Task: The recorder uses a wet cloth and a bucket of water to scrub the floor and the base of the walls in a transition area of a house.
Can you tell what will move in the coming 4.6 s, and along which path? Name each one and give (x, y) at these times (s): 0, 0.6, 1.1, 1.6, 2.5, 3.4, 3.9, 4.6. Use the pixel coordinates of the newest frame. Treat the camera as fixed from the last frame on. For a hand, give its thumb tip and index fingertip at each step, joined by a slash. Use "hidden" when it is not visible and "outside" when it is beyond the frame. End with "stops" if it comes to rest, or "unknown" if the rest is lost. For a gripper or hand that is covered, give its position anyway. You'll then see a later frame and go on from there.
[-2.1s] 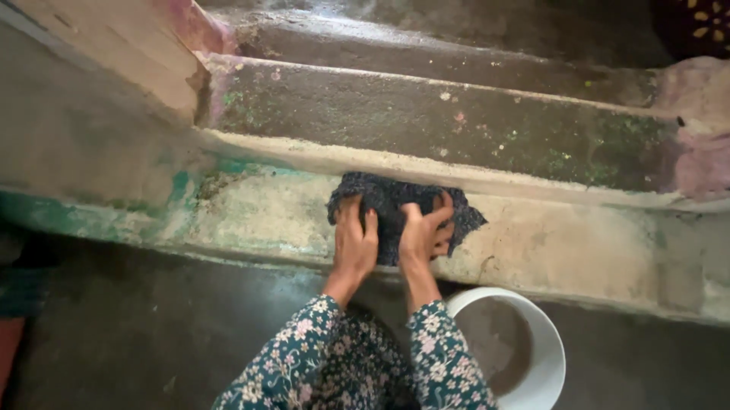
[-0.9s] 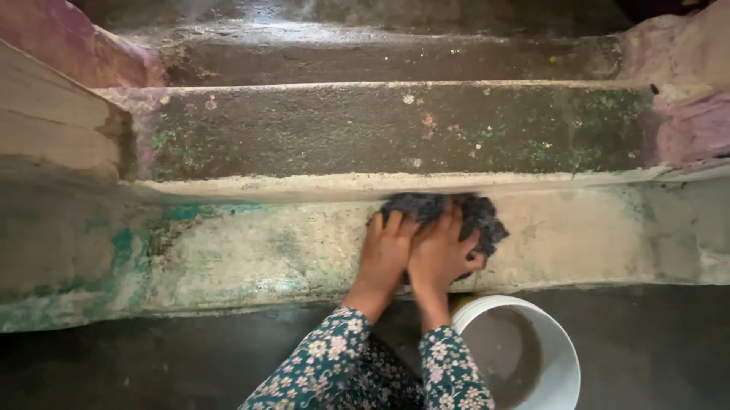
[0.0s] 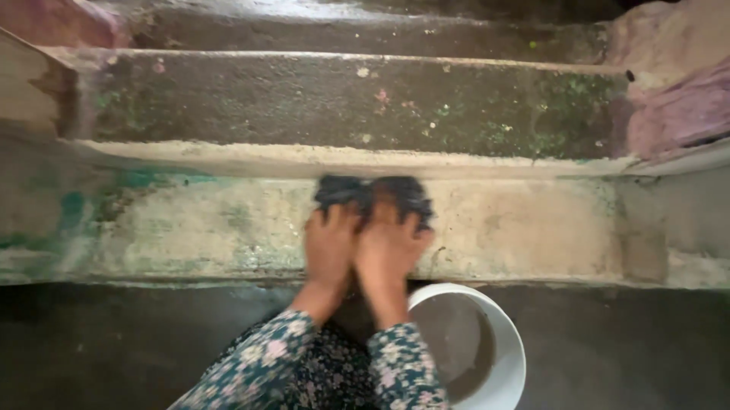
dark grey speckled cloth: (372, 205) (394, 219) (325, 217) (436, 225) (437, 219) (258, 242) (139, 236) (106, 262)
left hand: (354, 227)/(353, 205) (362, 238)/(363, 222) (310, 239)/(307, 227) (413, 237)/(414, 229) (423, 235)/(419, 229) (233, 249)/(230, 231) (104, 265)/(101, 258) (99, 278)/(88, 272)
right hand: (365, 222)/(384, 189) (379, 241)/(399, 203) (325, 247)/(334, 208) (429, 239)/(447, 208) (437, 243)/(451, 208) (255, 255)/(262, 213) (114, 253)/(113, 212) (71, 260)/(61, 223)

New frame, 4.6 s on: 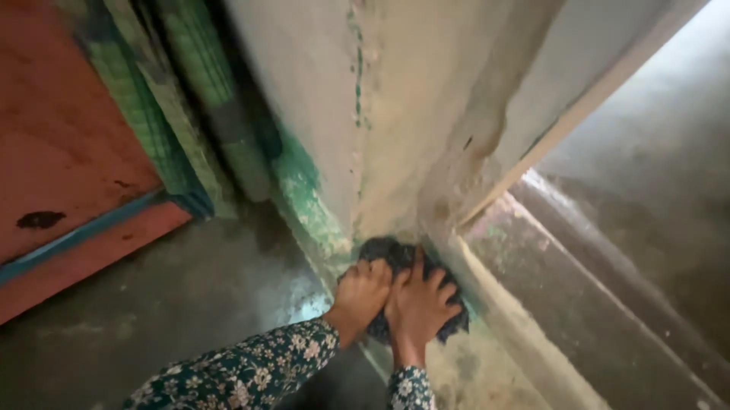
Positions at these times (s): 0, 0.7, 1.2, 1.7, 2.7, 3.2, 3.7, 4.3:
dark grey speckled cloth: (406, 282) (392, 277) (374, 281) (385, 253) (375, 267) (388, 261) (372, 289) (293, 206)
left hand: (382, 280)/(380, 270) (374, 272)/(374, 267) (353, 276)/(353, 275) (371, 274)/(371, 252) (362, 283)/(364, 275) (375, 274)/(374, 270) (357, 284)/(358, 282) (279, 231)/(290, 207)
right hand: (406, 269)/(422, 245) (396, 271)/(408, 259) (381, 277)/(391, 267) (399, 236)/(405, 224) (385, 259)/(386, 251) (396, 252)/(398, 233) (382, 294)/(396, 284) (288, 251)/(297, 216)

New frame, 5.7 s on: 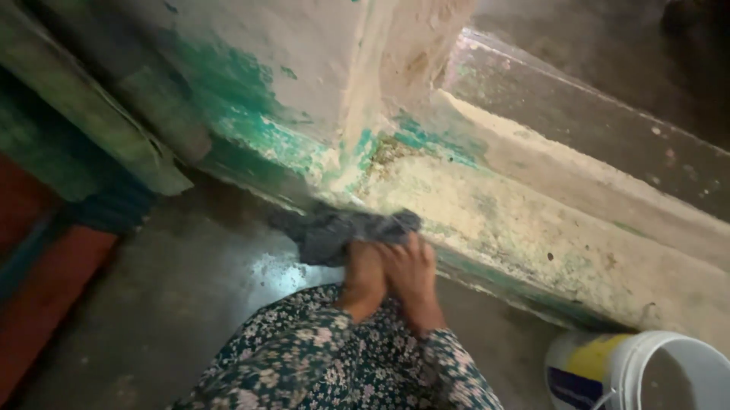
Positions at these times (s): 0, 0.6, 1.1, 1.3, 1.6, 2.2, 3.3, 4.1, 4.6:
dark grey speckled cloth: (348, 233) (448, 292) (349, 253) (360, 255) (422, 288) (434, 330) (382, 302) (375, 309) (390, 335)
left hand: (395, 257)/(394, 243) (436, 323)/(432, 320) (352, 265)/(333, 272) (356, 260)/(340, 257) (423, 337)/(411, 336) (406, 355)/(410, 335) (388, 290)/(383, 275) (359, 292)/(352, 281) (423, 327)/(397, 314)
right hand: (386, 255)/(377, 238) (470, 322)/(491, 301) (386, 283)/(384, 256) (428, 299)/(419, 268) (483, 322)/(489, 300) (477, 304)/(500, 299) (416, 296)/(421, 271) (386, 296)/(388, 268) (497, 332)/(506, 328)

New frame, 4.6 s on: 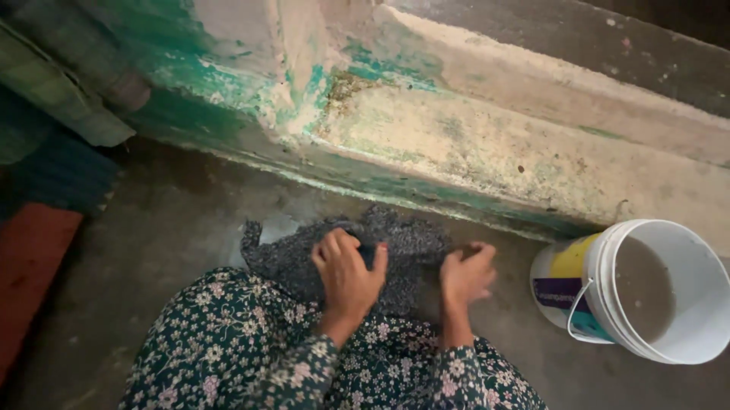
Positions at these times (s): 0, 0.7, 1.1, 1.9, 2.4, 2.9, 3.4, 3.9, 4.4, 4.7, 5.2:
dark grey speckled cloth: (351, 260) (337, 251) (370, 250) (389, 246) (370, 239) (357, 244) (363, 246) (417, 240) (393, 238) (425, 243) (373, 253)
left hand: (382, 246)/(356, 240) (381, 244)/(385, 226) (410, 249)/(418, 229) (421, 245)/(432, 225) (424, 240)/(428, 219) (391, 244)/(392, 223) (382, 257)/(380, 235) (477, 251)/(488, 230) (420, 244)/(426, 221) (480, 254)/(493, 227) (395, 257)/(398, 234)
right hand: (461, 248)/(469, 243) (392, 228)/(399, 202) (424, 230)/(433, 209) (458, 217)/(474, 203) (455, 204)/(465, 207) (421, 205)/(428, 207) (411, 199)/(416, 200) (521, 217)/(523, 221) (460, 201)/(465, 202) (529, 218)/(533, 223) (431, 204)/(437, 206)

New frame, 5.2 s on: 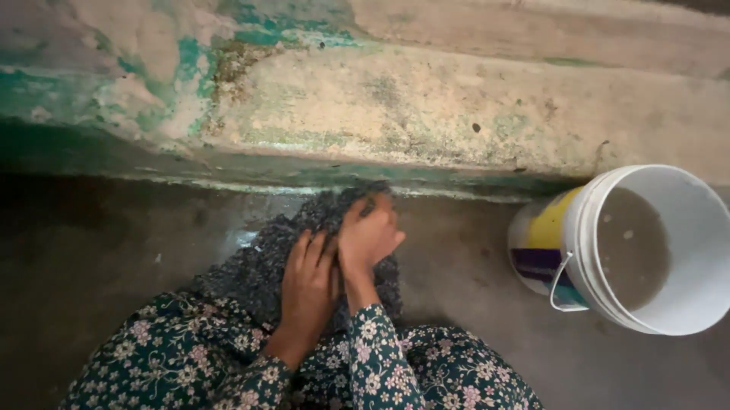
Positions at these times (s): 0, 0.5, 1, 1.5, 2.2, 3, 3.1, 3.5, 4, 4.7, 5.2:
dark grey speckled cloth: (308, 264) (318, 269) (233, 260) (132, 262) (192, 278) (188, 283) (179, 278) (149, 284) (213, 290) (161, 280) (226, 285)
left hand: (334, 265)/(334, 238) (377, 295)/(384, 279) (246, 280)/(250, 260) (155, 261)/(151, 260) (228, 267)/(225, 265) (230, 267)/(228, 263) (214, 264)/(209, 264) (168, 255)/(165, 256) (234, 266)/(233, 264) (170, 250)/(163, 252) (254, 277)/(245, 275)
right hand: (369, 196)/(378, 196) (457, 230)/(458, 212) (278, 221)/(291, 199) (165, 230)/(155, 206) (236, 250)/(228, 217) (234, 248)/(233, 210) (215, 249)/(215, 210) (180, 244)/(169, 212) (263, 260)/(251, 224) (175, 241)/(151, 211) (294, 251)/(269, 220)

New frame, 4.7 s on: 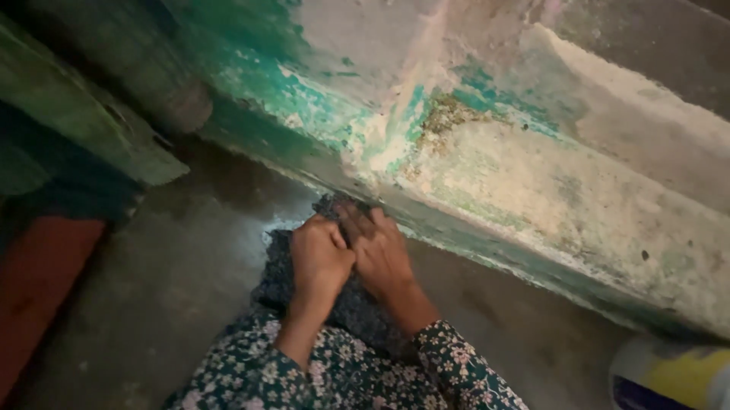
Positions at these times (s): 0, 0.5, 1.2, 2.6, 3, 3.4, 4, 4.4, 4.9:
dark grey speckled cloth: (331, 273) (375, 293) (335, 277) (348, 281) (390, 284) (412, 281) outside (685, 269) (653, 263)
left hand: (340, 247)/(338, 248) (407, 294)/(403, 290) (350, 248)/(345, 250) (379, 257)/(370, 254) (468, 283)/(459, 278) (485, 296)/(492, 276) outside outside/(727, 306) (653, 315)/(648, 307)
right hand: (352, 241)/(340, 208) (444, 279)/(427, 243) (362, 243)/(355, 203) (395, 245)/(391, 205) (479, 277)/(492, 240) (519, 313)/(526, 309) outside outside outside/(724, 331)

